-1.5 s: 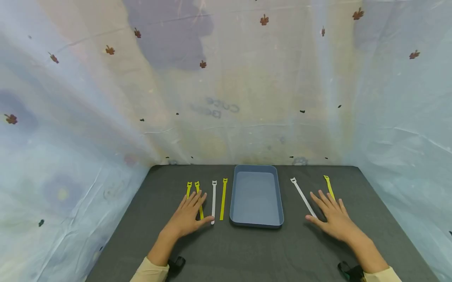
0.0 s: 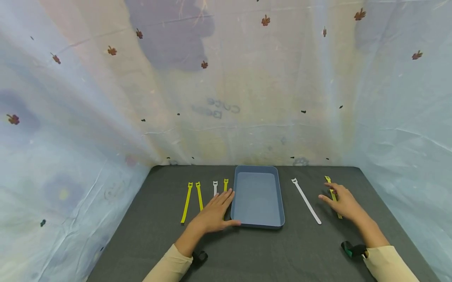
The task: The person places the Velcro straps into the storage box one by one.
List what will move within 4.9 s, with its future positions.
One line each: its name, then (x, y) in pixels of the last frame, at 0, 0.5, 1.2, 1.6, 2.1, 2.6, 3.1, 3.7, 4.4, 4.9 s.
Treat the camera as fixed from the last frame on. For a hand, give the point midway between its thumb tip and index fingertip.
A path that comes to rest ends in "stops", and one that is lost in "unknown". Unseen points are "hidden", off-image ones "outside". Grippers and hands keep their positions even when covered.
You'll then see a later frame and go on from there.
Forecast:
yellow Velcro strap: (334, 197) (334, 197) (333, 197) (333, 197) (333, 198) (334, 197) (332, 197) (322, 189) (303, 186) (290, 185)
right hand: (321, 192) (329, 187) (331, 190) (331, 191) (331, 192) (331, 193) (329, 191) (316, 182) (297, 178) (287, 178)

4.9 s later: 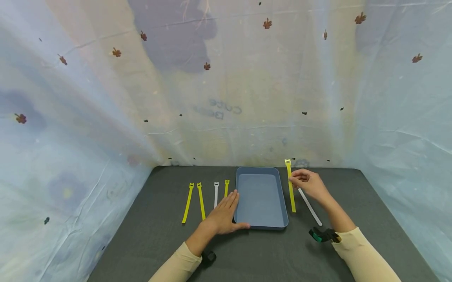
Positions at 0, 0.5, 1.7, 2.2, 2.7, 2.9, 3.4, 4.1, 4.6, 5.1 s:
yellow Velcro strap: (291, 186) (272, 189) (246, 196) (244, 195) (243, 196) stops
right hand: (288, 179) (270, 182) (244, 189) (242, 188) (241, 190) (241, 190) (241, 190) (241, 191) (244, 193) (255, 190)

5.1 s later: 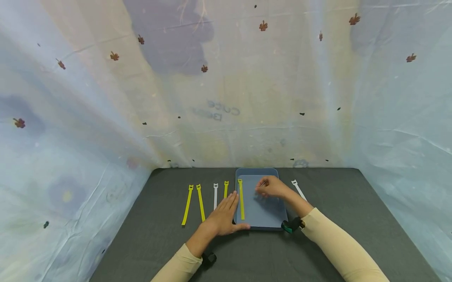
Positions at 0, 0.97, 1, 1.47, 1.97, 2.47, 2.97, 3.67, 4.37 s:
right hand: (254, 190) (282, 188) (283, 188) (294, 191) (300, 192) stops

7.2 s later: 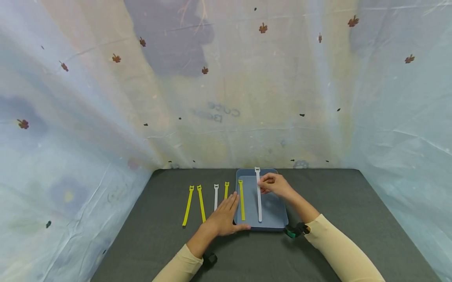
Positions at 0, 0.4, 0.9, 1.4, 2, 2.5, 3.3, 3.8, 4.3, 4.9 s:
white Velcro strap: (259, 194) (253, 196) (251, 197) stops
right hand: (256, 184) (250, 186) (248, 188) (247, 189) (246, 191) (246, 191) (246, 191) (250, 190) (256, 190) (266, 195)

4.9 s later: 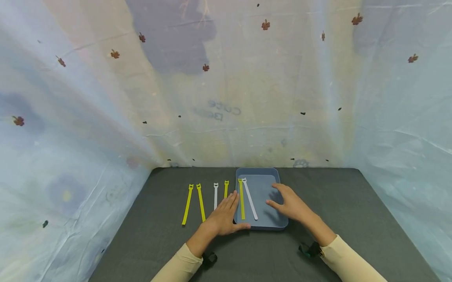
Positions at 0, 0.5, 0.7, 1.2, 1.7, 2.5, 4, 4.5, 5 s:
yellow Velcro strap: (188, 205) (188, 205) (188, 205) (188, 205) (188, 205) (188, 205) (188, 202) (190, 202) (196, 200)
left hand: (242, 211) (241, 211) (240, 209) (229, 203) (211, 197) (190, 197) (185, 202) (185, 200) (191, 197)
right hand: (267, 194) (272, 203) (273, 206) (273, 210) (273, 210) unknown

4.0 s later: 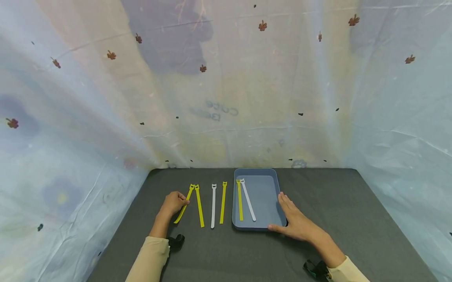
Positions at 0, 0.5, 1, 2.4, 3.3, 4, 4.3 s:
yellow Velcro strap: (185, 204) (187, 204) (192, 202) (234, 195) (258, 195) (259, 203) (256, 202)
left hand: (183, 203) (183, 202) (189, 198) (230, 189) (254, 190) (253, 201) (251, 200)

